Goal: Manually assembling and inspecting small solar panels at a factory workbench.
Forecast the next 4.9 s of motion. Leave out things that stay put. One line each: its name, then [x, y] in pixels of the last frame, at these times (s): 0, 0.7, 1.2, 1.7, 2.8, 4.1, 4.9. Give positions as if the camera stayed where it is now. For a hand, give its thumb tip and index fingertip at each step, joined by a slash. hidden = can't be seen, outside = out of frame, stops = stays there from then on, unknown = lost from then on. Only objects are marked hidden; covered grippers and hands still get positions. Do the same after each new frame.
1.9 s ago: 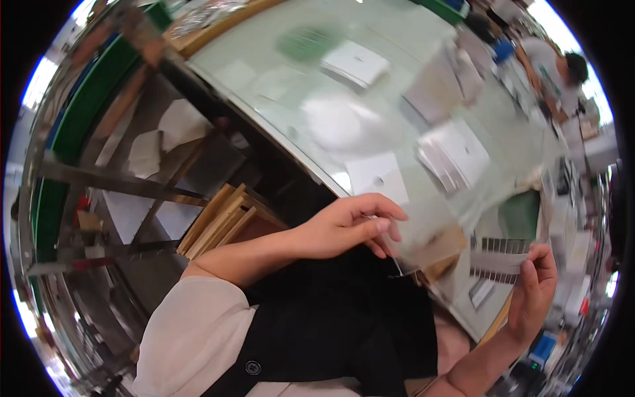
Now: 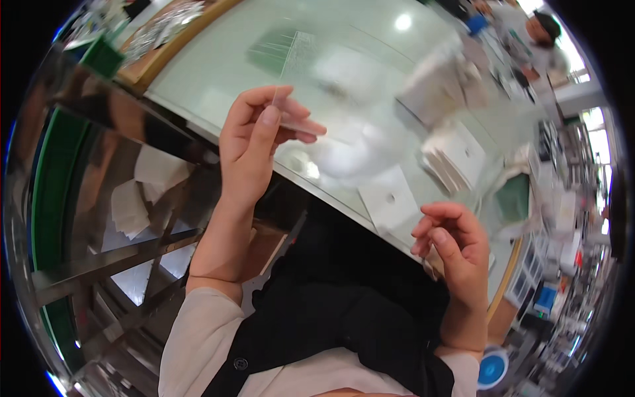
clear square glass pane: [444, 248] [451, 275] [449, 258] [459, 258] [453, 267] hidden [447, 256]
translucent film sheet: [313, 129] [456, 269] [459, 256] [463, 251] [461, 263] hidden hidden
left hand: [269, 108]/[284, 89] [444, 268]/[450, 250] [445, 248]/[455, 237] [447, 248]/[457, 245] [452, 260]/[457, 259] [319, 211]/[318, 204] [344, 269]/[347, 262]
right hand: [435, 230]/[424, 206] [474, 280]/[467, 274] [471, 269]/[464, 264] [474, 272]/[468, 265] [468, 288]/[461, 276] [502, 282]/[496, 270] [470, 249]/[467, 242]

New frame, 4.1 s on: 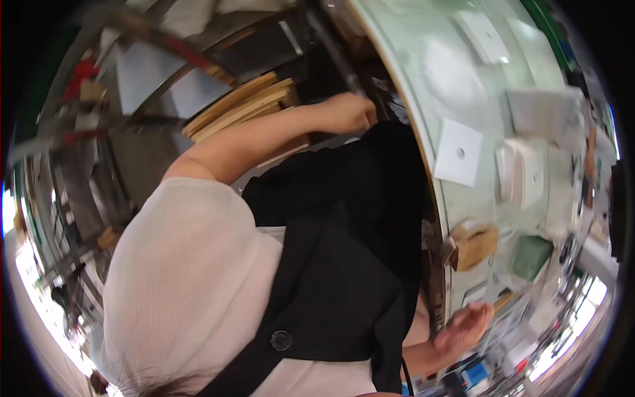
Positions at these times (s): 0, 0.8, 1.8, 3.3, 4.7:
white square backsheet with a hole: [459, 153] [459, 153] [459, 153] [456, 153] [526, 177]
left hand: [370, 127]/[372, 122] [368, 190]/[373, 186] [455, 171]/[479, 167] [448, 159]/[466, 148] [502, 138]/[507, 133]
right hand: [488, 315]/[488, 300] [482, 262]/[482, 254] [454, 283]/[464, 286] [461, 289]/[467, 278] [457, 287]/[459, 278]

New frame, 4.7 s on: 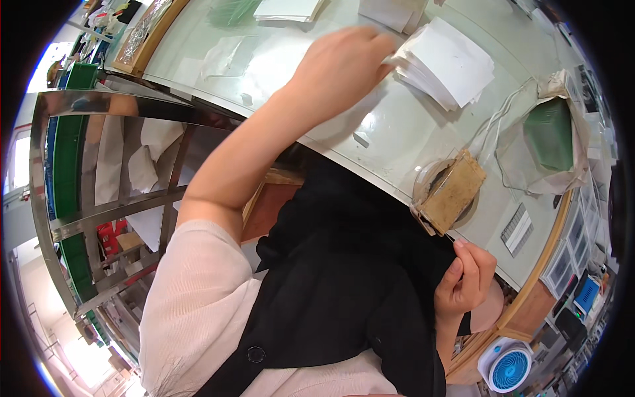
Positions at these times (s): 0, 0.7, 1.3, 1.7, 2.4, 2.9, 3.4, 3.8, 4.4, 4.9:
solar cell array with white tape on its grey back: [517, 229] [517, 229] [517, 229] [517, 229] [517, 229] [517, 229] [517, 229] [519, 232] [521, 241] [504, 255]
translucent film sheet: hidden [339, 78] [447, 265] [463, 205] [453, 199] stops
left hand: [389, 65]/[389, 54] [346, 60]/[349, 58] [410, 277]/[425, 273] [414, 215]/[428, 212] [416, 216]/[422, 204] [409, 202]/[424, 195] [403, 195]/[412, 173] [404, 193]/[411, 172] [406, 196]/[414, 175] [411, 189]/[416, 177]
right hand: [460, 256]/[460, 244] [461, 254]/[460, 241] [460, 259]/[424, 231] [494, 212]/[501, 195] [483, 207]/[490, 191] [483, 208]/[490, 188] [477, 233]/[497, 211] [507, 253]/[535, 221] [511, 250]/[540, 221] [530, 250]/[541, 218]

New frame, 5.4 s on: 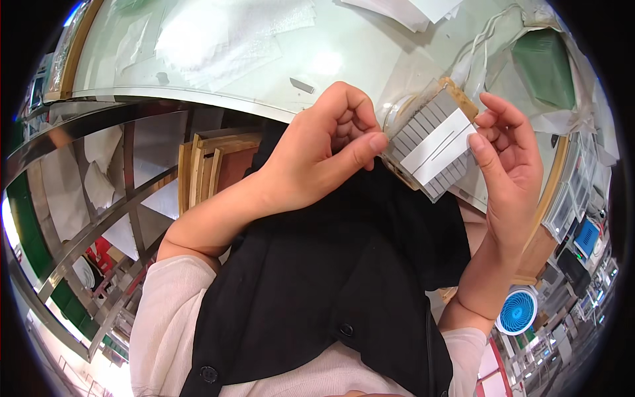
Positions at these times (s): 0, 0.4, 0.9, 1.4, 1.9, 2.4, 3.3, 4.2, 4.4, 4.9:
white square backsheet with a hole: [432, 6] [432, 6] [432, 6] [432, 6] [432, 6] [432, 6] [432, 6] outside outside [447, 74]
left hand: [377, 138]/[370, 126] [386, 148]/[378, 130] [391, 147]/[381, 130] [392, 152]/[383, 131] [393, 147]/[382, 131] [393, 145]/[382, 130] [390, 145]/[380, 130] [343, 130]/[337, 130] [339, 125]/[334, 123] [321, 87]/[323, 39]
right hand: [475, 136]/[484, 99] [499, 136]/[495, 117] [480, 140]/[481, 121] [480, 139]/[480, 120] [481, 138]/[481, 121] [483, 136]/[481, 118] [481, 142]/[479, 125] outside/[479, 2] outside/[480, 3] [531, 145]/[541, 127]

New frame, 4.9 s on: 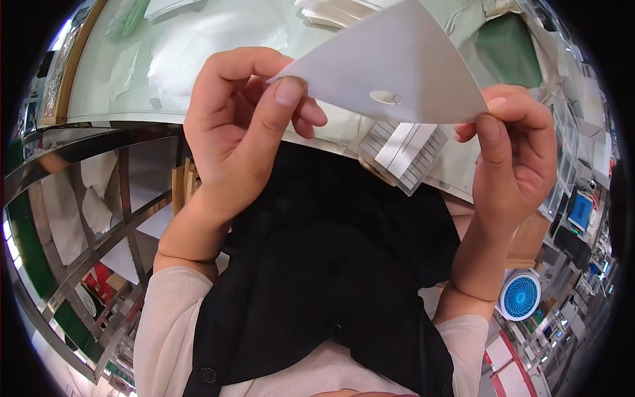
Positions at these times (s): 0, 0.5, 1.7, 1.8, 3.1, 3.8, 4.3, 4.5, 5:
solar cell array with white tape on its grey back: [405, 149] [405, 149] hidden hidden [407, 151] [394, 157] [391, 159] [391, 160] [395, 157]
clear square glass pane: [403, 151] hidden hidden hidden [408, 151] [394, 157] [391, 159] [391, 160] [395, 157]
white square backsheet with a hole: [387, 74] [400, 180] [402, 140] [402, 139] [407, 151] [394, 157] [391, 159] [391, 160] [395, 157]
left hand: [293, 101]/[291, 63] [325, 186]/[337, 165] [333, 144]/[363, 146] [335, 143]/[363, 145] [347, 172]/[361, 139] [347, 167]/[363, 140] [348, 164]/[360, 149] [350, 158]/[357, 136] [353, 156]/[356, 135]
right hand: [482, 119]/[489, 101] [469, 186]/[469, 172] [454, 142]/[446, 129] [454, 141]/[447, 130] [466, 154]/[457, 141] [456, 157]/[449, 150] [452, 154]/[440, 138] [450, 154]/[439, 137] [459, 150]/[447, 133]

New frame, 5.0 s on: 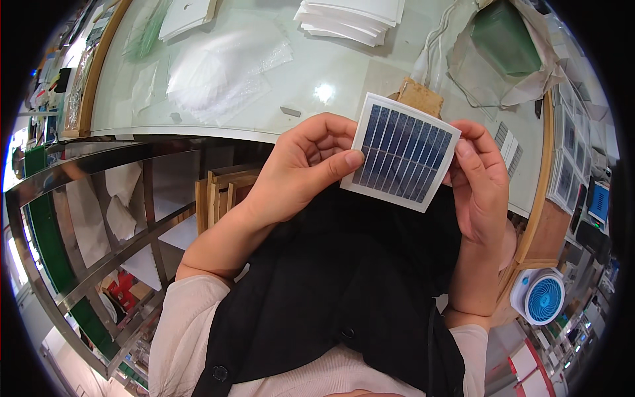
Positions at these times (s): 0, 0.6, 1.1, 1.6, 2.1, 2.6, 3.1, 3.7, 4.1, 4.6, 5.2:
solar cell array with white tape on its grey back: [402, 155] [406, 152] [405, 150] [397, 156] [397, 156] [495, 183] [573, 199] [576, 189] hidden hidden hidden
clear square glass pane: [402, 155] [406, 152] [405, 150] [397, 156] [397, 156] [495, 183] [573, 199] [576, 189] hidden hidden hidden
white square backsheet with a hole: [402, 155] [406, 152] [405, 150] [397, 156] [397, 156] [495, 183] [573, 199] [576, 189] hidden hidden hidden
translucent film sheet: hidden hidden hidden hidden hidden hidden hidden [224, 71] [224, 71] [224, 71] [268, 47]
clear square glass pane: hidden hidden hidden hidden hidden hidden hidden [508, 33] [508, 33] [501, 53] [414, 145]
left hand: [358, 155]/[361, 135] [362, 158]/[368, 130] [362, 157]/[365, 124] [366, 156]/[357, 118] [366, 157]/[358, 118] [384, 198]/[374, 124] [339, 159]/[335, 122] [335, 152]/[332, 124] [326, 150]/[325, 123] [293, 93]/[291, 79] [250, 67]/[252, 63]
right hand: [465, 142]/[452, 126] [461, 149]/[451, 156] [459, 148]/[450, 152] [437, 144]/[451, 117] [436, 146]/[448, 120] [528, 193]/[532, 182] [581, 198]/[579, 194] [586, 171]/[590, 173] [481, 106]/[487, 81] [494, 95]/[492, 77] [432, 109]/[443, 99]

